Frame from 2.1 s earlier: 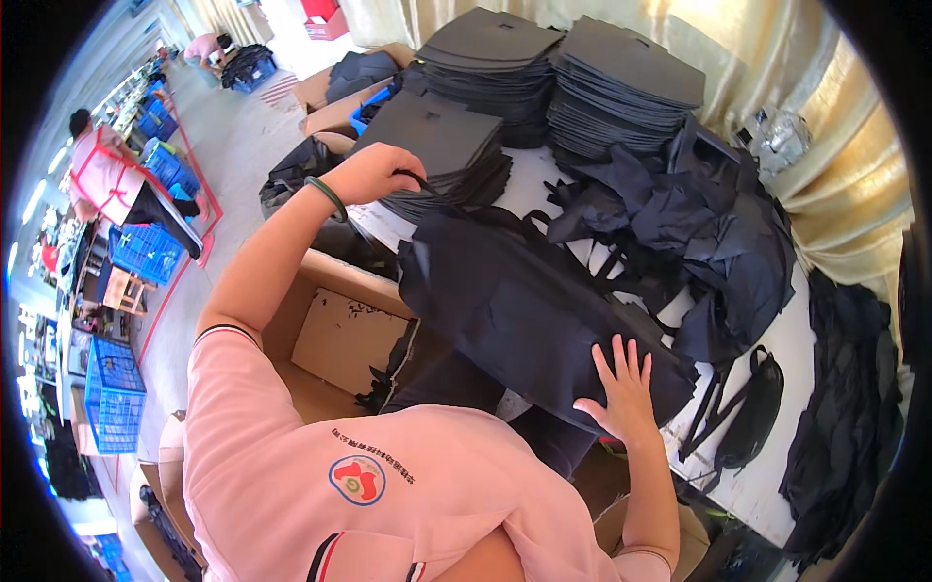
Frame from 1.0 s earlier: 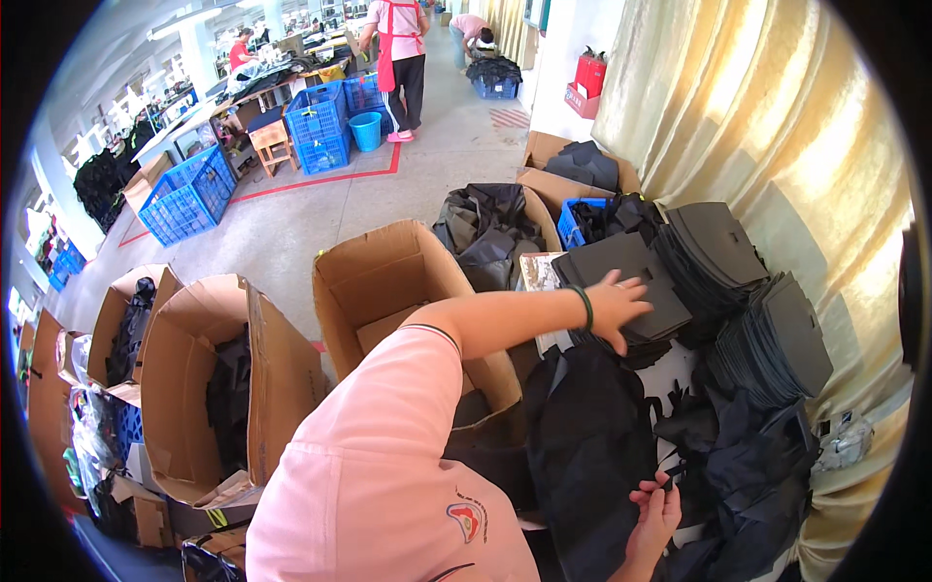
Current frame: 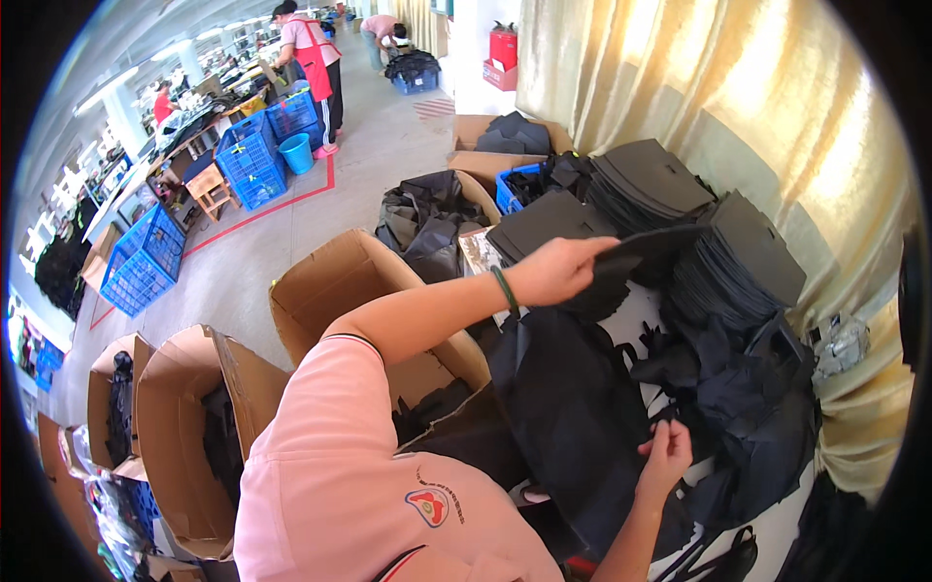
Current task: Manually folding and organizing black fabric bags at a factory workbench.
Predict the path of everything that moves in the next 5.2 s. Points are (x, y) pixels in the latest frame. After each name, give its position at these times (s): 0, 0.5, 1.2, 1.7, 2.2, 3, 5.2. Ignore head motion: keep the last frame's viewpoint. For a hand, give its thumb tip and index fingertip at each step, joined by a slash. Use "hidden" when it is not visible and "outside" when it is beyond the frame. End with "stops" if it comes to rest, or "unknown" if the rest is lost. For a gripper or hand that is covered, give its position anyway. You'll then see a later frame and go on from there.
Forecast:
black fabric piece with strap: (575, 422) (599, 447) (580, 374) (563, 433) (559, 411) (571, 428) (571, 428)
dark gray slotted panel: (641, 250) (659, 358) (610, 432) (625, 436) (620, 494) (626, 498) (661, 515)
left hand: (590, 274)/(616, 252) (603, 356)/(630, 349) (640, 429)/(659, 411) (655, 401)/(668, 396) (538, 247)/(537, 240) (632, 474)/(659, 478) (693, 374)/(711, 362)
right hand: (665, 424)/(663, 420) (679, 403)/(675, 406) (647, 432)/(649, 420) (660, 446)/(660, 423) (662, 481)/(670, 457) (652, 500)/(681, 457) (725, 392)/(755, 381)

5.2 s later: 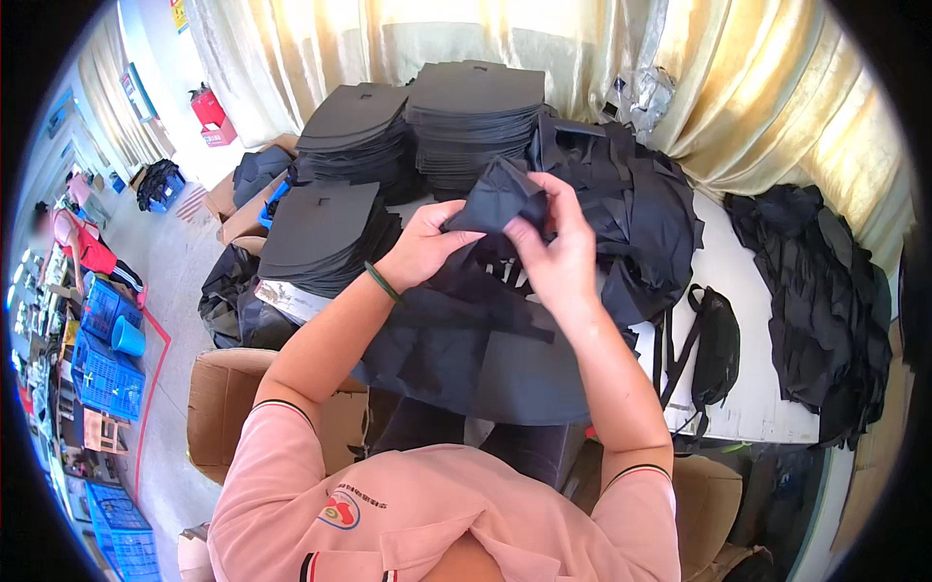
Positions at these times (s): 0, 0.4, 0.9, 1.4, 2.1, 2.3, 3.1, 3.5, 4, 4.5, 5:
black fabric piece with strap: (498, 226) (471, 257) (447, 336) (456, 373) (469, 353) (463, 351) (440, 348) (437, 343) (450, 346) (463, 354) (468, 377)
dark gray slotted panel: (317, 226) (317, 226) (317, 226) (317, 226) (317, 226) (317, 226) (317, 226) (319, 227) (396, 202) (440, 261) (473, 289)
left hand: (477, 234)/(488, 211) (461, 228)/(462, 188) (373, 255)/(390, 240) (367, 311)/(365, 299) (373, 309)/(375, 295) (342, 301)/(347, 288) (358, 249)/(338, 216) (351, 249)/(343, 224) (339, 247)/(349, 215) (368, 295)/(399, 270) (380, 332)/(431, 311)
right hand: (508, 223)/(530, 190) (494, 262)/(510, 248) (547, 462)/(554, 445) (601, 384)/(609, 371) (533, 415)/(523, 359) (534, 418)/(521, 361) (467, 303)/(463, 294) (450, 309)/(446, 309) (462, 259)/(463, 262) (484, 271)/(489, 271) (491, 286)/(496, 274)

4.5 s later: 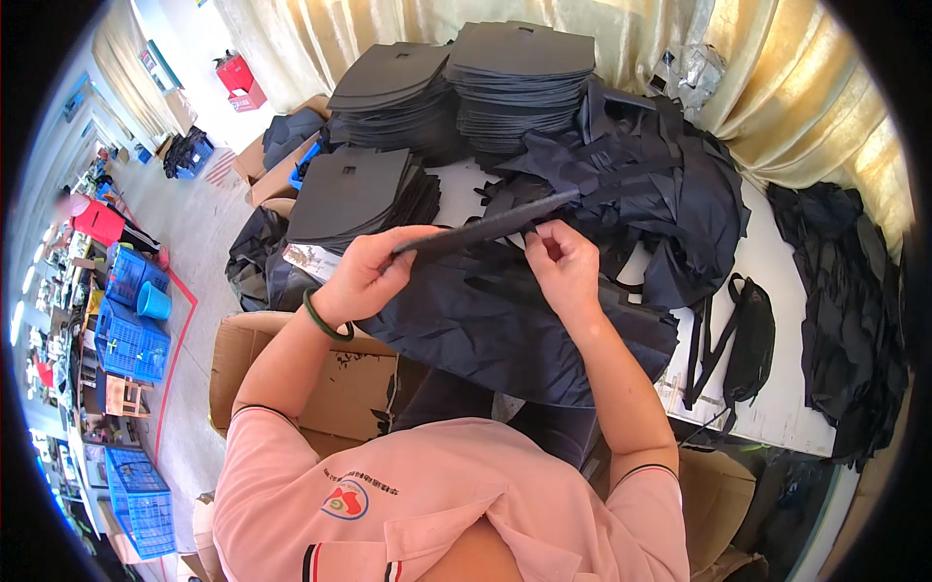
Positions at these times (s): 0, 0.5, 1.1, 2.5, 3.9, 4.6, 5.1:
black fabric piece with strap: (502, 327) (507, 353) (573, 363) (472, 325) stops
dark gray slotted panel: (488, 228) (521, 261) (502, 307) (582, 355) (591, 341) stops
black fabric piece with strap: hidden hidden hidden hidden (688, 246) (590, 241) (537, 206)
left hand: (407, 261)/(443, 236) (419, 301)/(477, 282) (494, 267)/(514, 249) (576, 326)/(589, 318) (547, 390)/(586, 347) (609, 231)/(632, 211) (576, 253)/(602, 241)
right hand: (531, 242)/(535, 243) (539, 258)/(545, 247) (556, 253)/(517, 265) (610, 338)/(612, 292) (698, 242)/(704, 234) (533, 215)/(528, 197) (496, 184)/(496, 169)

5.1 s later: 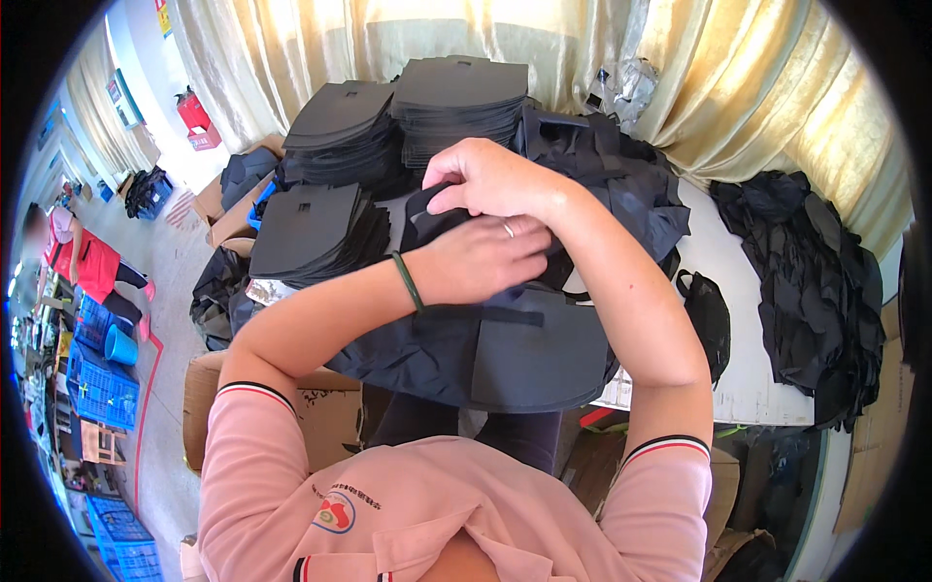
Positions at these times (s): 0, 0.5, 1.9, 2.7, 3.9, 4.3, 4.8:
black fabric piece with strap: (473, 226) (473, 256) (536, 251) (541, 245) (450, 384) (452, 347) (459, 342)
left hand: (515, 265)/(538, 251) (490, 211)/(493, 199) (500, 262)/(458, 212) (379, 212)/(416, 242) (319, 328)/(313, 317) (350, 307)/(333, 299) (302, 312)/(302, 313)
right hand: (434, 209)/(433, 195) (414, 191)/(406, 164) (546, 169)/(558, 159) (494, 63)/(504, 52) (594, 374)/(595, 371) (570, 325)/(569, 306) (517, 386)/(514, 333)

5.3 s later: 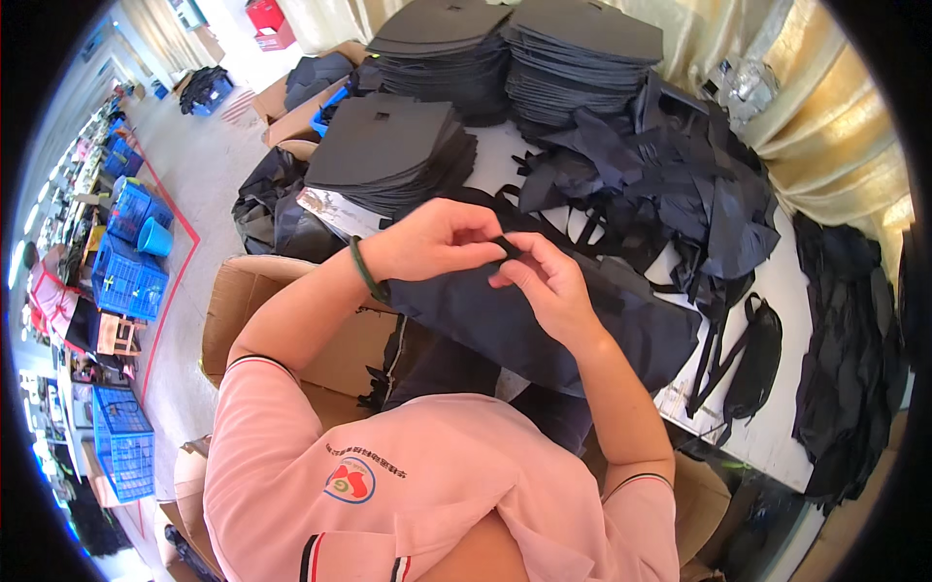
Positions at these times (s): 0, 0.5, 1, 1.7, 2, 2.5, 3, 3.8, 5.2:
black fabric piece with strap: (517, 313) (508, 294) (514, 294) (579, 332) (571, 344) (438, 263) (479, 296) stops
dark gray slotted panel: (379, 141) (384, 135) (418, 99) (535, 276) (518, 279) (563, 304) (610, 340) (599, 341) (602, 345)
black fabric piece with strap: hidden hidden hidden hidden hidden hidden hidden (742, 236) (678, 203)
left hand: (488, 257)/(482, 249) (391, 176)/(389, 143) (371, 155)/(384, 121) (496, 279)/(518, 221) (525, 240)/(536, 226) (415, 148)/(421, 150) (482, 201)/(486, 173) (597, 307)/(627, 297) (592, 177)/(601, 191)
right hand: (513, 270)/(510, 244) (535, 259)/(529, 257) (540, 239)/(544, 237) (538, 242)/(534, 234) (576, 257)/(538, 245) (614, 277)/(602, 241) (639, 317)/(638, 275) (631, 325)/(637, 272) (567, 292)/(581, 281)

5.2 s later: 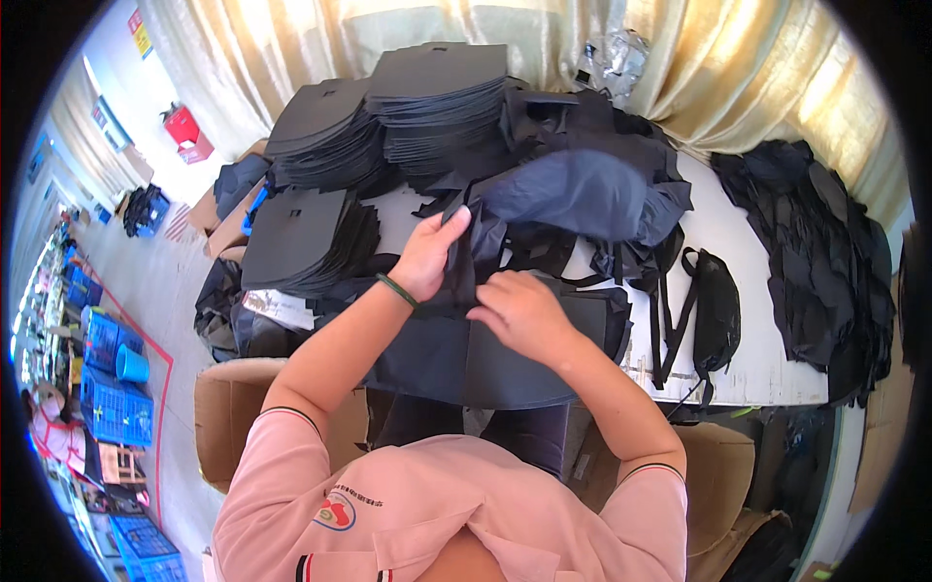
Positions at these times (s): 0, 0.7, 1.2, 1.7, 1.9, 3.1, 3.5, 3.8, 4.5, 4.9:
black fabric piece with strap: (553, 201) (421, 213) (434, 215) (471, 210) (445, 244) (545, 389) (567, 404) (458, 420) (444, 342) (446, 337)
left hand: (465, 211)/(479, 220) (353, 150)/(383, 165) (374, 133)/(415, 142) (418, 181)/(404, 138) (408, 170)/(398, 121) (462, 364)/(497, 304) (483, 363)/(497, 341) (316, 362)/(314, 357) (343, 303)/(337, 281) (303, 317)/(311, 294)
right hand: (475, 319)/(483, 305) (486, 270)/(476, 267) (419, 138)/(411, 123) (451, 77)/(458, 70) (400, 201)/(380, 135) (597, 363)/(599, 334) (702, 456)/(721, 401) (632, 400)/(635, 398) (548, 337)/(548, 306) unknown

